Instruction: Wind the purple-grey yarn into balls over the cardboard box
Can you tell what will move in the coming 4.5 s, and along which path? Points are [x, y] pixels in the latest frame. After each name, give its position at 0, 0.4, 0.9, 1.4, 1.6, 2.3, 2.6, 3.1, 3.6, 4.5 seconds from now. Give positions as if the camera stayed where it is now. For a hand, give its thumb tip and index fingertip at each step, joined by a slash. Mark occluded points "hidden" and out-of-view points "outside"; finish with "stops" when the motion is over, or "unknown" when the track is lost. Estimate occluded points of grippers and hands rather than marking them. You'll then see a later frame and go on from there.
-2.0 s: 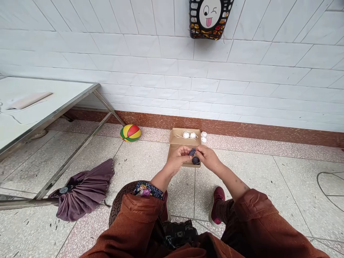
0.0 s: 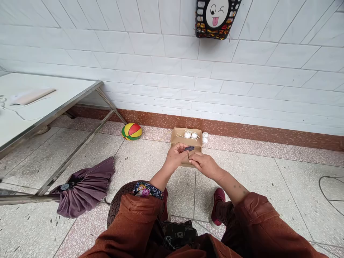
small oblong purple-grey yarn ball: [189, 148] [197, 156] [190, 150] [194, 150] [190, 149] [191, 149] [190, 150] [194, 151] [194, 155] [187, 149]
left hand: [190, 152]/[189, 149] [197, 160]/[194, 154] [191, 154]/[188, 150] [193, 154]/[189, 150] [190, 153]/[187, 149] [190, 152]/[187, 148] [191, 154]/[188, 150] [192, 154]/[189, 151] [193, 157]/[190, 153] [189, 153]/[189, 148]
right hand: [191, 160]/[188, 162] [198, 147]/[196, 149] [191, 158]/[189, 160] [193, 154]/[191, 156] [190, 159]/[188, 161] [191, 156]/[190, 159] [193, 155]/[191, 158] [193, 155]/[191, 158] [198, 149]/[196, 152] [194, 155]/[191, 156]

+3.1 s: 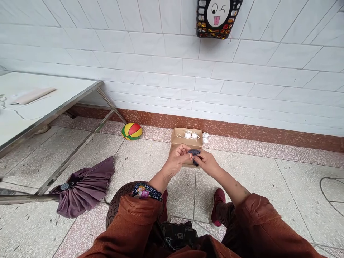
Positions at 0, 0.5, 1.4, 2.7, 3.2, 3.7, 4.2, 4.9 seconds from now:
small oblong purple-grey yarn ball: [194, 152] [194, 155] [187, 150] [189, 151] [192, 156] [187, 151] [192, 152] [192, 154]
right hand: [194, 156]/[191, 158] [198, 149]/[197, 152] [195, 156]/[191, 157] [191, 154]/[187, 157] [195, 151]/[193, 153] [191, 158]/[188, 159] [191, 155]/[188, 157] [194, 150]/[192, 153]

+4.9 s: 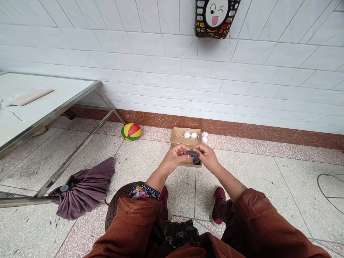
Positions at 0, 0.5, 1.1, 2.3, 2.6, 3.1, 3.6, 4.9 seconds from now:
right hand: [194, 150]/[192, 152] [189, 159]/[185, 160] [192, 151]/[190, 154] [189, 156]/[187, 158] [195, 149]/[195, 152] [192, 155]/[190, 157] [192, 154]/[189, 155] [194, 152]/[191, 154]

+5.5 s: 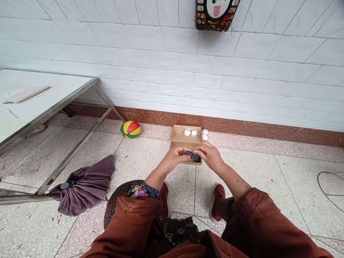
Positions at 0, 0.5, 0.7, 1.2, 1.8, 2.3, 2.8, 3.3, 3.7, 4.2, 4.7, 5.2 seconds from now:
small oblong purple-grey yarn ball: [191, 154] [188, 148] [187, 150] [188, 147] [195, 156] [188, 148] [193, 152] [188, 148] [193, 155] [186, 147] [189, 150] [191, 152]
left hand: [192, 157]/[192, 153] [188, 150]/[185, 146] [190, 154]/[186, 149] [188, 150]/[185, 146] [195, 159]/[192, 154] [189, 152]/[185, 149] [192, 155]/[191, 149] [188, 151]/[186, 147] [194, 159]/[194, 148] [189, 152]/[187, 147] [191, 153]/[189, 150] [192, 157]/[191, 150]
right hand: [196, 150]/[194, 152] [191, 156]/[188, 157] [192, 155]/[188, 156] [192, 154]/[189, 155] [196, 149]/[194, 152] [189, 159]/[186, 161] [195, 149]/[192, 152] [189, 158]/[187, 160] [194, 148]/[192, 151] [190, 156]/[188, 158] [192, 153]/[189, 154] [193, 147]/[193, 151]

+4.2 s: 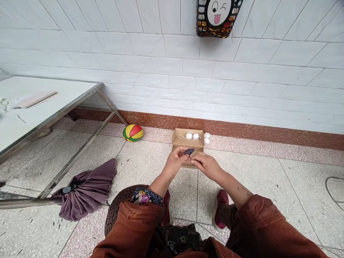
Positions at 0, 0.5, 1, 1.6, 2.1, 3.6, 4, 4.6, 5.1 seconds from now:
small oblong purple-grey yarn ball: [189, 151] [191, 154] [194, 156] [187, 152] [194, 161] [194, 159] [186, 153] [189, 154] [194, 161]
left hand: [191, 156]/[190, 151] [194, 157]/[192, 154] [195, 161]/[193, 154] [190, 156]/[188, 152] [194, 166]/[191, 161] [193, 163]/[190, 158] [189, 157]/[186, 153] [191, 158]/[188, 154] [193, 165]/[192, 155]
right hand: [193, 160]/[190, 161] [194, 157]/[191, 158] [196, 151]/[195, 154] [193, 162]/[191, 163] [197, 155]/[195, 159] [197, 156]/[195, 160] [192, 164]/[190, 165] [193, 162]/[190, 164] [196, 155]/[195, 159]

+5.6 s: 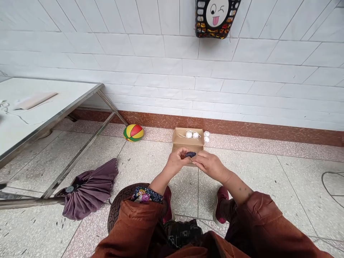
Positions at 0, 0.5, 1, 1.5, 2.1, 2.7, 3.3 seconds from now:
small oblong purple-grey yarn ball: [190, 154] [198, 160] [195, 155] [193, 159] [189, 155] [199, 184] [208, 217]
left hand: [193, 159]/[190, 154] [197, 164]/[195, 156] [194, 159]/[194, 152] [195, 163]/[194, 155] [190, 159]/[190, 152] [199, 195]/[195, 175] [206, 228]/[205, 196]
right hand: [193, 162]/[191, 163] [197, 152]/[197, 155] [199, 155]/[195, 155] [196, 158]/[193, 159] [192, 167]/[190, 170] [200, 178]/[197, 181] [206, 203]/[204, 204]

